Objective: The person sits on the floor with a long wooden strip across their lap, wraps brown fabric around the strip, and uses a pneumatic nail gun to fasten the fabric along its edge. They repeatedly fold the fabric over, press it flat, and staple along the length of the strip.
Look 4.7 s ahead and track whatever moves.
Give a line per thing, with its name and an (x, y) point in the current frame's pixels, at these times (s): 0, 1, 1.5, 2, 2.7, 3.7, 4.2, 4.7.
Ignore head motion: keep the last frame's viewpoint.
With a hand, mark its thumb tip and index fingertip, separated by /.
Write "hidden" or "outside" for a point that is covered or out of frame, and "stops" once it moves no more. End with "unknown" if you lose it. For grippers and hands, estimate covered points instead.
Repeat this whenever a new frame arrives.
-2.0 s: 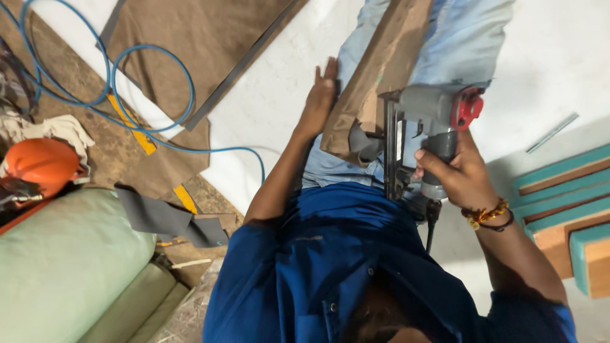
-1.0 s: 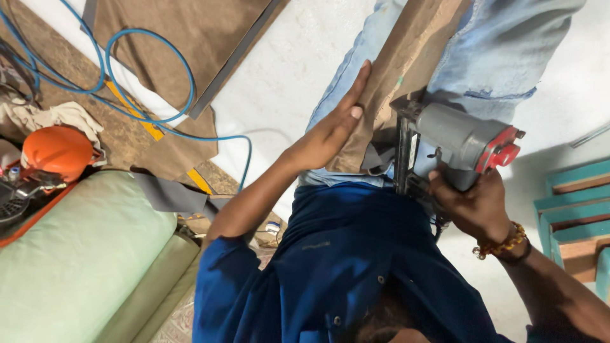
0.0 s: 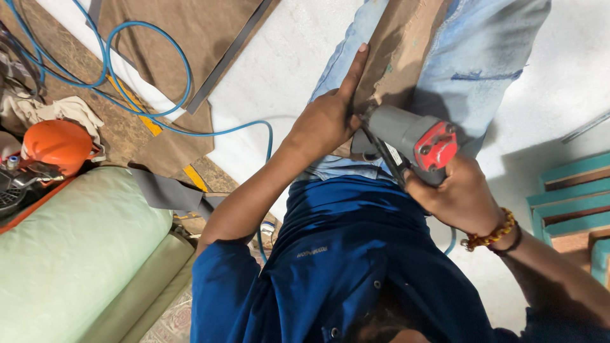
gray and red pneumatic staple gun: (410, 143) (441, 129) (416, 162) (399, 159) (440, 133) (433, 144) (429, 144) (399, 154)
wooden strip wrapped in brown fabric: (400, 52) (379, 65) (379, 65) (379, 65) (366, 60) (376, 61) (389, 60) (385, 66)
left hand: (358, 119)/(356, 45) (345, 144)/(352, 130) (357, 144)/(360, 137) (359, 144)/(363, 137) (353, 143)/(338, 96) (345, 106)/(349, 66) (359, 125)/(349, 58) (349, 135)/(344, 58)
right hand: (407, 176)/(414, 162) (431, 163)/(432, 159) (417, 192)/(424, 184) (409, 188)/(416, 180) (430, 168)/(439, 153) (428, 169)/(433, 160) (420, 181)/(427, 173) (404, 184)/(412, 174)

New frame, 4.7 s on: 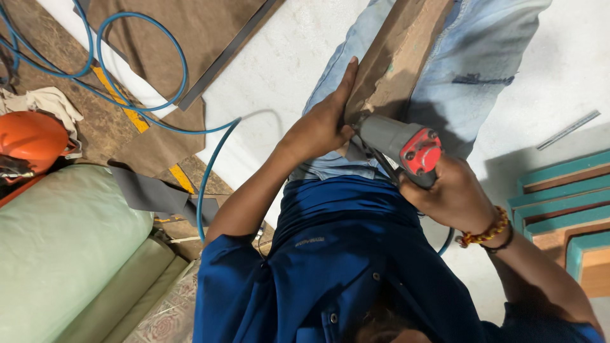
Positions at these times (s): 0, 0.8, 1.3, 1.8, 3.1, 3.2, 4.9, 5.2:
gray and red pneumatic staple gun: (398, 150) (417, 128) (413, 134) (414, 113) (549, 114) (548, 118) (537, 114) (537, 114)
wooden strip wrapped in brown fabric: (398, 57) (388, 52) (394, 52) (397, 52) (403, 36) (406, 37) (481, 32) (453, 22)
left hand: (348, 132)/(348, 56) (366, 44)/(364, 9) (367, 61)/(367, 15) (371, 62)/(374, 9) (364, 136)/(347, 79) (359, 148)/(343, 92) (460, 113)/(444, 35) outside
right hand: (403, 179)/(410, 169) (413, 162)/(417, 150) (411, 167)/(416, 156) (410, 154)/(418, 139) (518, 118)/(528, 117) (542, 116)/(555, 114) unknown

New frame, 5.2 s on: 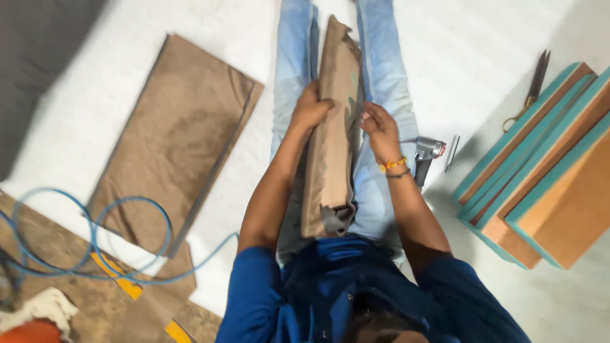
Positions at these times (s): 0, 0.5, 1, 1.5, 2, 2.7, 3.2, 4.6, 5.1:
wooden strip wrapped in brown fabric: (335, 129) (289, 82) (340, 87) (320, 98) (292, 111) (303, 102) (298, 102) (303, 101) (301, 116)
left hand: (334, 99)/(327, 76) (300, 107)/(291, 68) (318, 84)/(315, 55) (311, 85)/(321, 66) (302, 106)/(300, 90) (285, 112)/(300, 99) (278, 89)/(294, 75) (290, 28)/(290, 13) (284, 48)/(275, 29)
right hand: (364, 115)/(365, 100) (334, 71)/(320, 60) (349, 92)/(346, 68) (339, 110)/(332, 89) (312, 122)/(307, 106) (308, 2)/outside (291, 6)/(290, 19) (304, 16)/(299, 26) (278, 19)/(282, 33)

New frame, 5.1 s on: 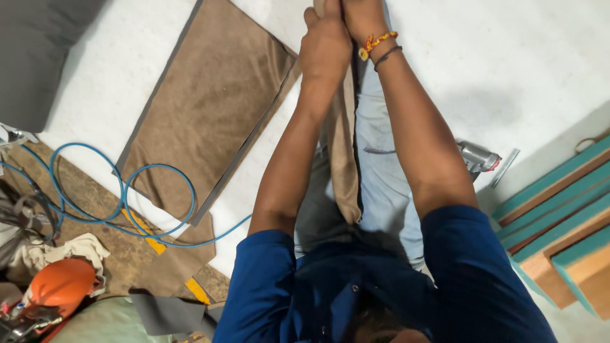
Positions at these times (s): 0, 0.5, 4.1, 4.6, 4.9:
gray and red pneumatic staple gun: (476, 160) (457, 174) outside (473, 62) (466, 68)
wooden strip wrapped in brown fabric: (343, 105) (328, 118) (334, 96) (341, 99) (339, 91)
left hand: (338, 24)/outside (298, 42)/(290, 22) (323, 16)/outside (311, 26)/outside (313, 53)/(331, 36)
right hand: outside/(337, 1) (455, 191)/(465, 192) outside (432, 73)/(437, 59) (349, 18)/(352, 40)

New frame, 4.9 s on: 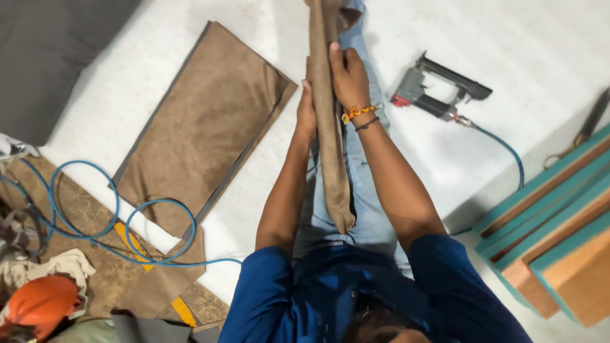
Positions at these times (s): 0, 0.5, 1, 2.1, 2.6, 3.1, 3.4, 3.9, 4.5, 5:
gray and red pneumatic staple gun: (437, 88) (437, 88) (437, 88) (437, 88) (435, 83) (345, 53) (349, 55) (384, 49) (444, 98) (444, 98)
wooden strip wrapped in brown fabric: (328, 110) (325, 110) (330, 120) (322, 114) (323, 116) (322, 117) (322, 115) (325, 112) (334, 117) (334, 121)
left hand: (304, 76)/(320, 64) (301, 50)/(327, 44) (328, 83)/(325, 63) (302, 75)/(294, 50) (310, 79)/(296, 57) (309, 79)/(293, 48) (314, 83)/(292, 47) (328, 86)/(299, 50) (316, 117)/(312, 92) (315, 109)/(313, 82)
right hand: (334, 48)/(338, 66) (330, 44)/(329, 59) unknown

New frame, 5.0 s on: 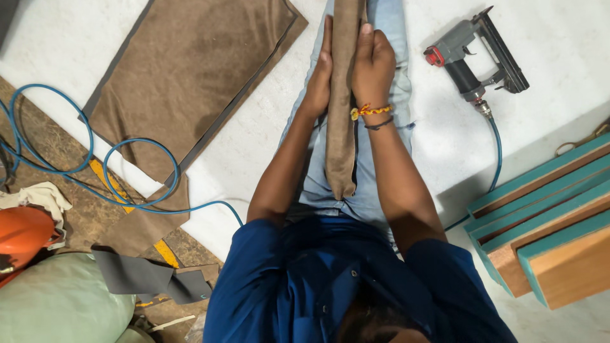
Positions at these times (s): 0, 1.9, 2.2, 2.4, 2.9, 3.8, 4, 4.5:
gray and red pneumatic staple gun: (474, 59) (474, 59) (473, 62) (473, 63) (407, 32) (376, 32) outside (468, 62)
wooden strip wrapped in brown fabric: (344, 71) (331, 82) (335, 83) (338, 83) (337, 81) (338, 78) (340, 69) (350, 80)
left hand: (324, 53)/(325, 18) (319, 57)/(304, 20) (324, 57)/(305, 22) (329, 55)/(309, 20) (335, 60)/(311, 18) (339, 61)/(311, 12) (351, 62)/(318, 14) (273, 229)/(271, 226)
right hand: (368, 28)/(360, 52) (328, 30)/(337, 40) (447, 67)/(468, 55) (445, 79)/(465, 58) (418, 60)/(422, 37) (400, 57)/(400, 35) (442, 29)/outside (454, 80)/(469, 58)

